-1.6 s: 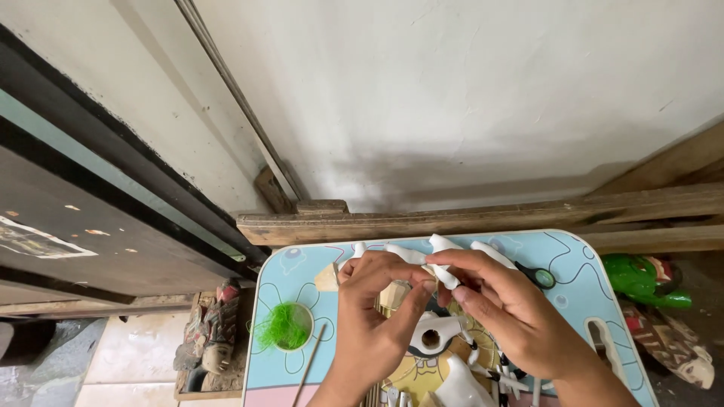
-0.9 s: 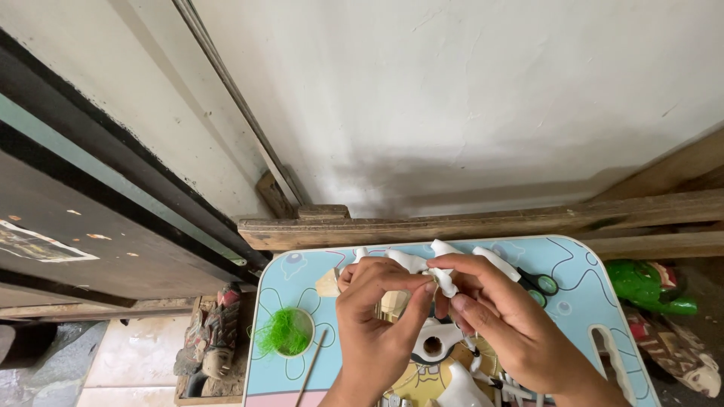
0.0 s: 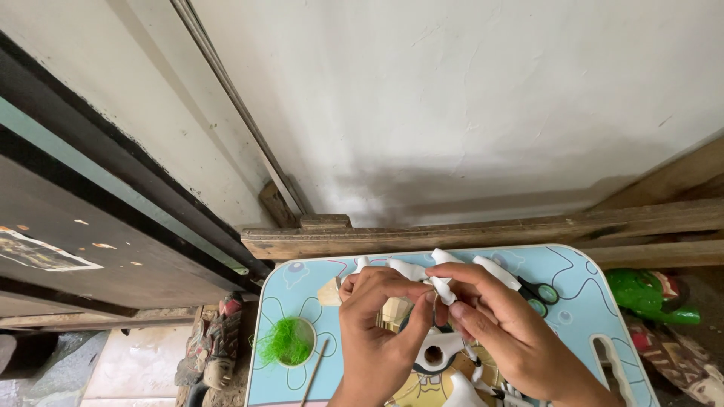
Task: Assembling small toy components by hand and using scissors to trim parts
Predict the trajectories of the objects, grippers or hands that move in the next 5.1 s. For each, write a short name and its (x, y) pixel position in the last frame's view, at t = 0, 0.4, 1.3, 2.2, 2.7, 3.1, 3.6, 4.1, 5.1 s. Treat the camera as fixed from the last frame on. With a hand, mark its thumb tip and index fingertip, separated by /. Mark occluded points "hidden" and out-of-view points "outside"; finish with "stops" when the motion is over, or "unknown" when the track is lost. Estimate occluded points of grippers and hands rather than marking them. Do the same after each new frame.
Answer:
left hand: (432, 294)/(433, 302) (432, 295)/(431, 301) (432, 301)/(428, 303) (424, 303)/(423, 305) (426, 301)/(429, 304) (420, 299)/(424, 301) (420, 304)/(425, 303) (424, 298)/(428, 295) (429, 299)/(433, 300)

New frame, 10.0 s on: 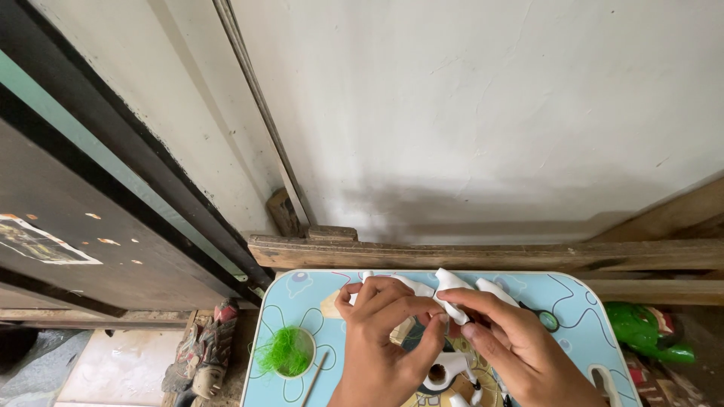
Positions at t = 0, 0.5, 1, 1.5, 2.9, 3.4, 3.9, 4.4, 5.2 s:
left hand: (443, 315)/(443, 323) (443, 314)/(443, 322) (441, 314)/(442, 322) (441, 315)/(442, 320) (440, 313)/(443, 312) (446, 318)/(442, 311) (448, 325)/(444, 301) (446, 327)/(442, 313) (459, 330)/(454, 317)
right hand: (468, 328)/(440, 296) (467, 328)/(439, 299) (467, 326)/(441, 296) (467, 327)/(441, 298) (465, 325)/(445, 281) (464, 326)/(443, 283) (459, 332)/(444, 286) (462, 333)/(444, 296) (465, 319)/(460, 321)

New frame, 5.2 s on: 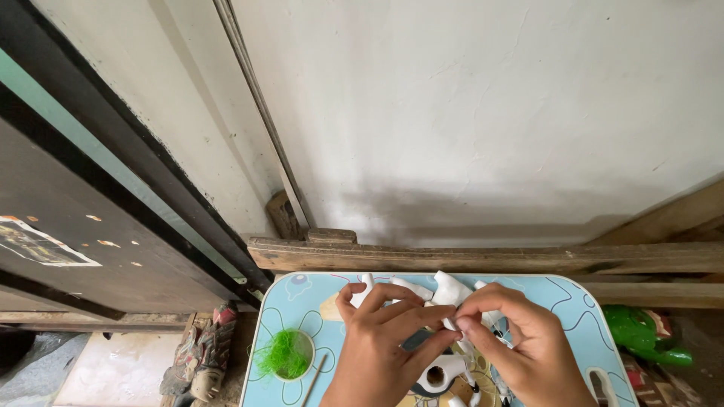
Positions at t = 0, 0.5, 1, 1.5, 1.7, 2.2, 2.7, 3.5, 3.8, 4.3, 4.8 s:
small white puppet arm piece: (449, 323) (448, 321) (442, 325) (438, 325) (437, 328) (433, 325) (434, 316) (437, 321) (394, 327) (375, 329) (395, 322)
white puppet torso with hole: (439, 371) (439, 371) (439, 371) (439, 371) (439, 371) (439, 371) (439, 371) (439, 371) (439, 371) (431, 373) (448, 345)
black spool of white thread: (428, 362) (428, 362) (428, 362) (428, 362) (428, 362) (428, 362) (428, 362) (428, 362) (428, 362) (428, 362) (411, 374)
left hand: (458, 331)/(453, 317) (459, 331)/(450, 297) (453, 338)/(427, 275) (450, 339)/(423, 280) (452, 341)/(444, 320) (447, 337)/(447, 316) (445, 327)/(443, 307) (458, 330)/(451, 302) (409, 334)/(411, 320) (385, 331)/(390, 324) (407, 327)/(407, 318)
right hand: (464, 320)/(459, 321) (472, 316)/(463, 317) (476, 324)/(467, 322) (474, 330)/(465, 325) (475, 333)/(467, 326) (469, 337)/(461, 332) (478, 324)/(470, 321) (468, 324)/(462, 321) (459, 344)/(445, 319) (433, 395)/(421, 364) (453, 363)/(440, 329)

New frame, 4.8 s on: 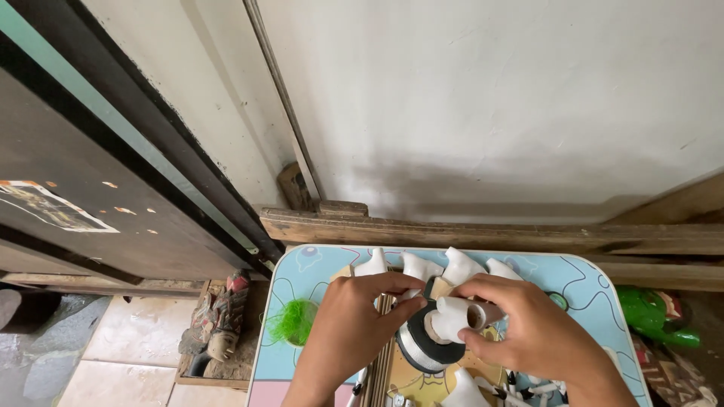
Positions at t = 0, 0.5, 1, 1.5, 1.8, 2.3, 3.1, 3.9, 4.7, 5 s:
small white puppet arm piece: (407, 295) (417, 297) (424, 299) (422, 297) (423, 299) (424, 299) (428, 301) (437, 304) hidden hidden
white puppet torso with hole: (459, 319) (464, 319) (469, 320) (469, 321) (468, 321) (468, 322) (469, 322) (469, 318) (470, 311) (475, 306)
black spool of white thread: (428, 344) (433, 341) (434, 344) (434, 344) (434, 345) (434, 346) (436, 348) (445, 347) (459, 334) (468, 327)
left hand: (420, 300)/(419, 291) (429, 305)/(427, 290) (439, 306)/(436, 294) (435, 305)/(435, 290) (438, 306)/(435, 291) (438, 308)/(436, 293) (442, 310)/(439, 294) (448, 323)/(449, 290) (450, 310)/(426, 240) (455, 306)/(418, 248)
right hand: (463, 337)/(452, 304) (467, 338)/(456, 308) (473, 337)/(462, 310) (473, 337)/(463, 307) (472, 339)/(463, 305) (471, 339)/(462, 306) (471, 340)/(462, 305) (471, 336)/(464, 307) (472, 330)/(459, 302) (473, 324)/(465, 298)

